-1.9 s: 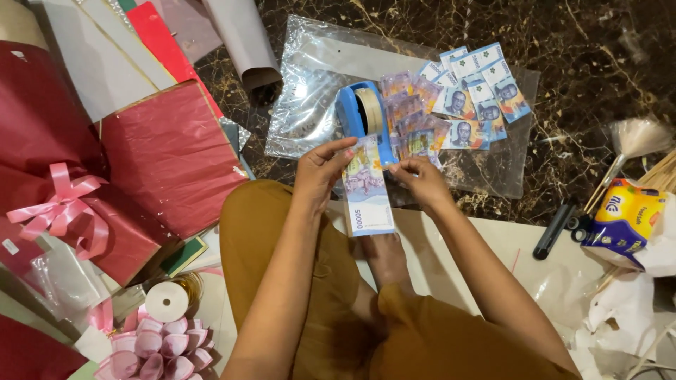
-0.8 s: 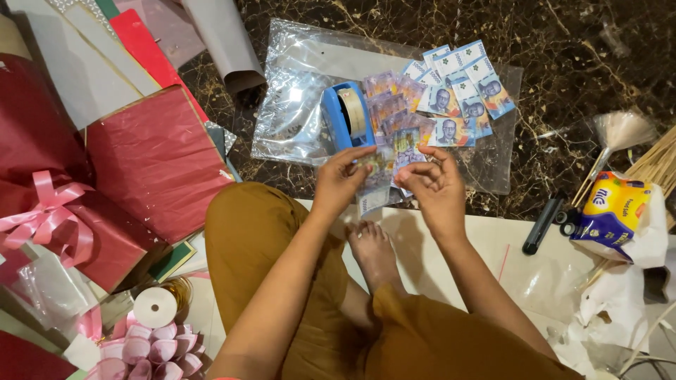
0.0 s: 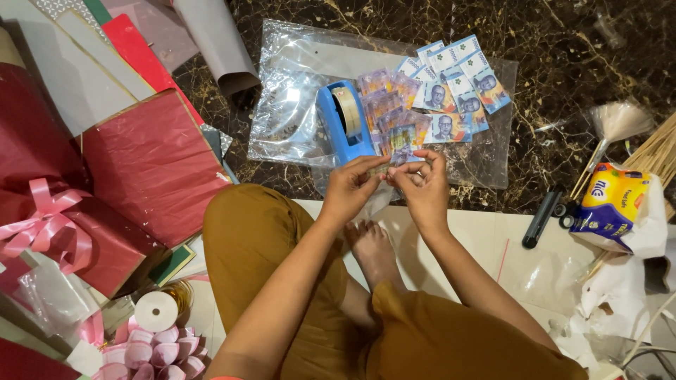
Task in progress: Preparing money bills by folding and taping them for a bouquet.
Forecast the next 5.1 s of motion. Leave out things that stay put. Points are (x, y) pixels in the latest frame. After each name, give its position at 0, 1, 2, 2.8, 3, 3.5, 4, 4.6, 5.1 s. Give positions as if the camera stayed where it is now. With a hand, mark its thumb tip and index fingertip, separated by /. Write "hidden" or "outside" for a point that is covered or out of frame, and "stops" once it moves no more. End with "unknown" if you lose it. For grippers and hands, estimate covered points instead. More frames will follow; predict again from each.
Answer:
blue 50000 rupiah bill: (382, 185) (395, 190) (388, 197) (392, 197) (392, 198) (392, 196) (394, 207) (404, 164) (404, 164)
right hand: (393, 171)/(418, 154) (414, 170)/(414, 159) (406, 171)/(407, 174) (401, 177)/(419, 158) (404, 173)/(413, 156) (414, 168)/(411, 160) (391, 199)/(399, 164) (443, 149)/(450, 137) (441, 149)/(444, 134)

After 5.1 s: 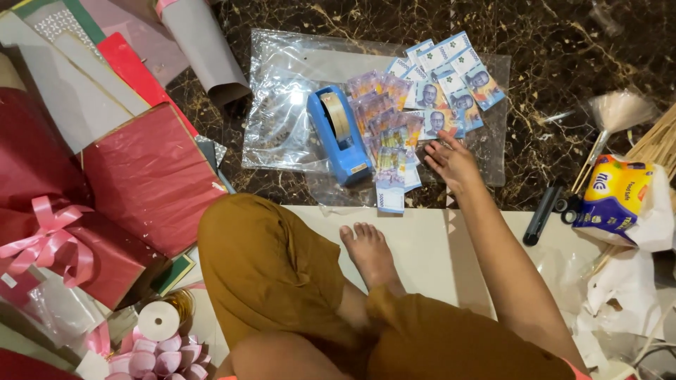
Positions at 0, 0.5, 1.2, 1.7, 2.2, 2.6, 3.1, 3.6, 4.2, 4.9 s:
blue 50000 rupiah bill: (439, 123) (447, 122) (397, 153) (379, 194) (382, 222) (378, 220) (375, 206) (379, 211) (288, 194) (277, 192)
right hand: (438, 147)/(441, 132) (455, 135)/(454, 130) (391, 190)/(406, 167) (427, 168)/(447, 151) (414, 185)/(419, 168) (421, 187)/(419, 178) (415, 185)/(420, 167) (417, 178)/(418, 171) (363, 149)/(363, 138) (362, 168)/(381, 152)

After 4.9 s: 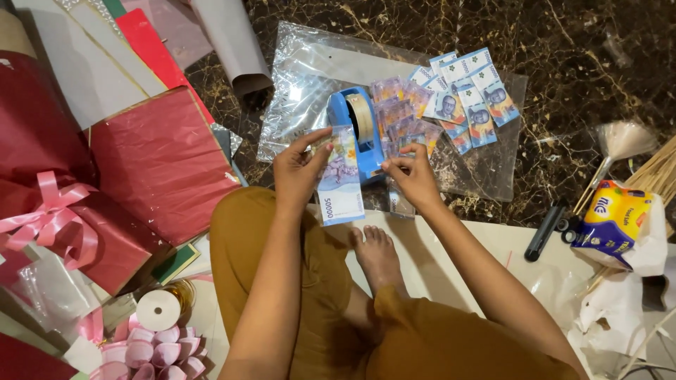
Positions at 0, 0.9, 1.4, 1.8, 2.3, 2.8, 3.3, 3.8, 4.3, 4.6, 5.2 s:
blue 50000 rupiah bill: (339, 176) (364, 176) (380, 175) (385, 173) (384, 175) (438, 189) (522, 190) (535, 184) (470, 187) (476, 160) (475, 153)
left hand: (332, 149)/(329, 131) (348, 150)/(345, 128) (356, 150)/(351, 126) (356, 149)/(352, 124) (355, 148)/(353, 125) (383, 163)/(385, 141) (386, 174)/(402, 151) (390, 174)/(406, 153) (396, 171)/(396, 150) (408, 173)/(411, 142) (407, 171)/(408, 142)
right hand: (385, 165)/(404, 151) (387, 181)/(403, 166) (387, 179)/(412, 165) (384, 180)/(405, 166) (395, 194)/(409, 178) (403, 165)/(434, 155) (405, 165)/(434, 159) (405, 166)/(433, 160) (391, 194)/(404, 179) (435, 169)/(443, 164) (463, 152)/(472, 141)

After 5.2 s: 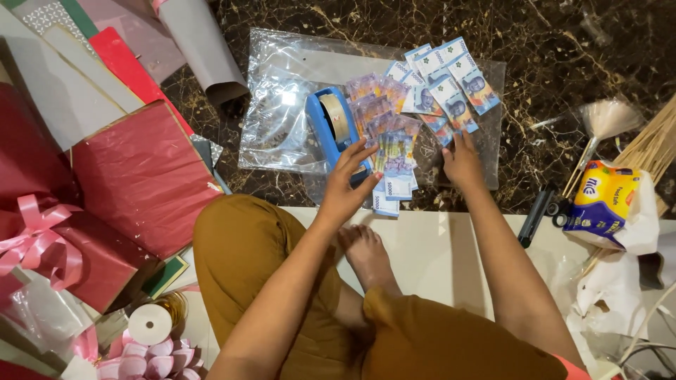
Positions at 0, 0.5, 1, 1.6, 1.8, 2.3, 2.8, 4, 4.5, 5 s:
blue 50000 rupiah bill: (454, 103) (453, 113) (410, 171) (406, 155) (414, 168) (383, 215) (390, 220) (389, 214) (399, 215) (398, 214)
left hand: (381, 174)/(379, 145) (384, 178)/(385, 156) (371, 169)/(365, 156) (370, 171)/(363, 163) (384, 192)/(373, 169) (372, 186)/(378, 171) (372, 186)/(384, 176) (370, 183)/(373, 169) (367, 180)/(368, 169) (361, 175)/(361, 167)
right hand: (445, 148)/(453, 136) (466, 146)/(487, 129) (451, 174)/(456, 165) (427, 181)/(423, 172) (410, 180)/(413, 177) (406, 187)/(407, 174) (416, 191)/(415, 181) (505, 210)/(506, 198) (591, 300)/(600, 299) (600, 295)/(602, 301)

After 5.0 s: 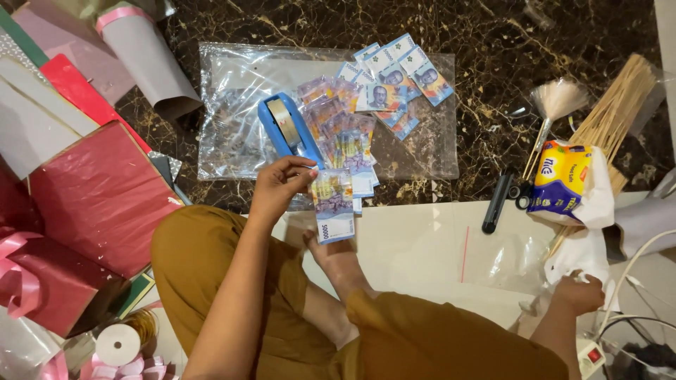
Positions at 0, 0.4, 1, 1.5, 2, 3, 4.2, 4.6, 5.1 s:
blue 50000 rupiah bill: (334, 206) (332, 203) (328, 205) (317, 222) (309, 219) (305, 210) (314, 209) (311, 220) (316, 225)
left hand: (313, 172)/(313, 165) (312, 172)/(312, 164) (307, 176)/(303, 163) (285, 193)/(286, 183) (272, 195)/(268, 183) (262, 186)/(263, 174) (286, 183)/(283, 169) (294, 194)/(291, 181) (302, 196)/(296, 176)
right hand: (575, 272)/(578, 277) (571, 267)/(578, 271) (587, 270)/(597, 274) (639, 275)/(661, 256) (271, 285)/(283, 278) outside (366, 163)/(380, 156) (308, 193)/(311, 184) (316, 195)/(316, 186)

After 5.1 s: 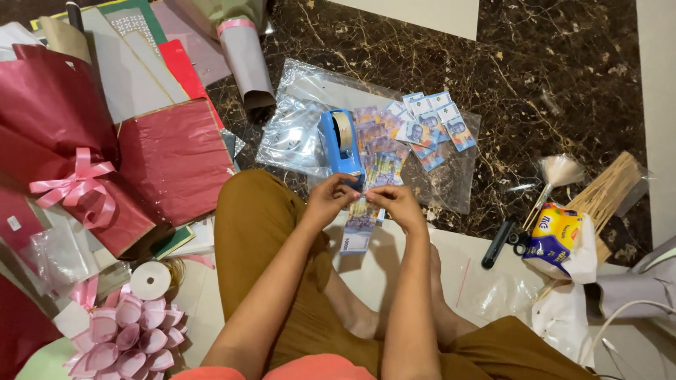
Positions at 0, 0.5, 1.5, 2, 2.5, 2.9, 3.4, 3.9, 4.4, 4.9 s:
blue 50000 rupiah bill: (360, 223) (367, 222) (326, 187) (324, 185) (329, 187) (329, 186) (339, 188) (344, 187) stops
left hand: (356, 196)/(355, 179) (356, 194)/(359, 180) (324, 160)/(322, 149) (320, 160)/(319, 150) (322, 164)/(322, 153) (326, 162)/(324, 150) (330, 164)/(328, 152) (336, 172)/(336, 157) (342, 174)/(344, 159) (342, 175)/(343, 161)
right hand: (366, 198)/(367, 192) (381, 198)/(390, 182) (306, 245)/(309, 231) (370, 180)/(370, 185) (356, 166)/(371, 154) (359, 179)/(376, 167) (358, 185)/(374, 175) (381, 174)/(398, 171) (354, 172)/(372, 167) (355, 174)/(374, 169)

